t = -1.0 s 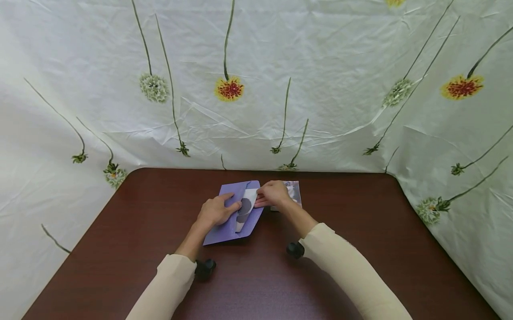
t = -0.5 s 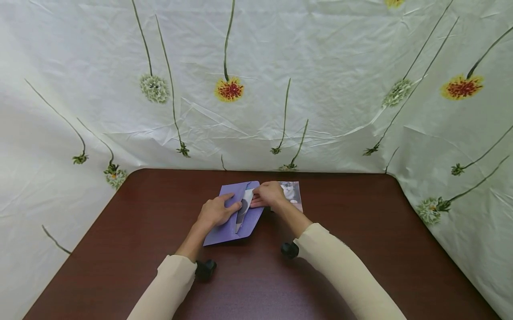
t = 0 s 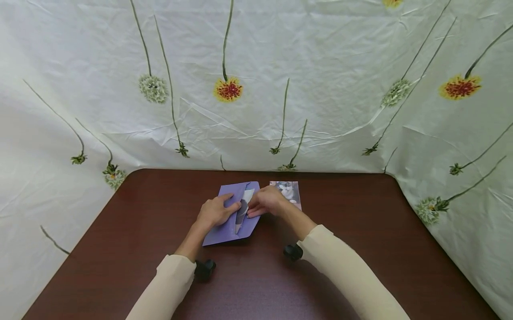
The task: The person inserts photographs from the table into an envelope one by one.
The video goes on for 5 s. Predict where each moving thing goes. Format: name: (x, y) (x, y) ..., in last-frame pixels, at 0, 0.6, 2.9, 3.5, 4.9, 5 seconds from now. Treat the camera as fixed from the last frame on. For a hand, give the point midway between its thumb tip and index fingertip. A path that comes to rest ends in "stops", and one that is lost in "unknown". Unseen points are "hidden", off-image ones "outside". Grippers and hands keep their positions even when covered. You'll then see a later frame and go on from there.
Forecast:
right hand: (238, 204) (235, 200) (269, 191) (290, 192) stops

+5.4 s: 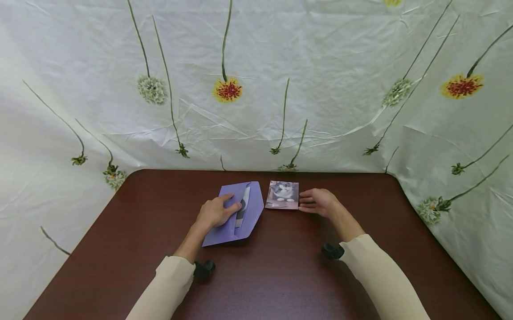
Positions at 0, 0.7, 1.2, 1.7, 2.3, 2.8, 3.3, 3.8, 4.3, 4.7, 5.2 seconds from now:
pinkish puppy photograph: (283, 196) (280, 195) (279, 195) (278, 195) (280, 196) (286, 196) (289, 193) (282, 191) (267, 198) (259, 202) (253, 203)
right hand: (290, 194) (285, 194) (282, 194) (281, 192) (283, 194) (290, 193) (292, 191) (287, 187) (272, 193) (265, 197) (256, 197)

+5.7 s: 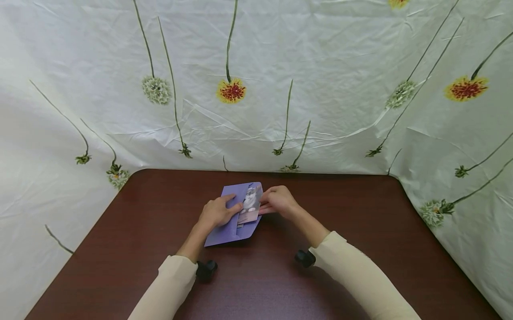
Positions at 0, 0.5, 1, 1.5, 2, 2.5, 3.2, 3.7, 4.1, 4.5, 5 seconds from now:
right hand: (249, 199) (242, 201) (238, 201) (237, 202) (238, 202) (237, 202) (249, 198) (267, 195) (286, 198) (299, 202) (307, 204)

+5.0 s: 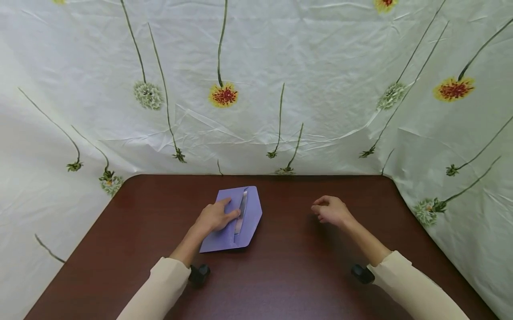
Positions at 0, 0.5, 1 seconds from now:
purple envelope: (232, 219) (225, 219) (218, 221)
pinkish puppy photograph: (241, 213) (235, 215) (227, 216)
left hand: (224, 204) (217, 205) (210, 206)

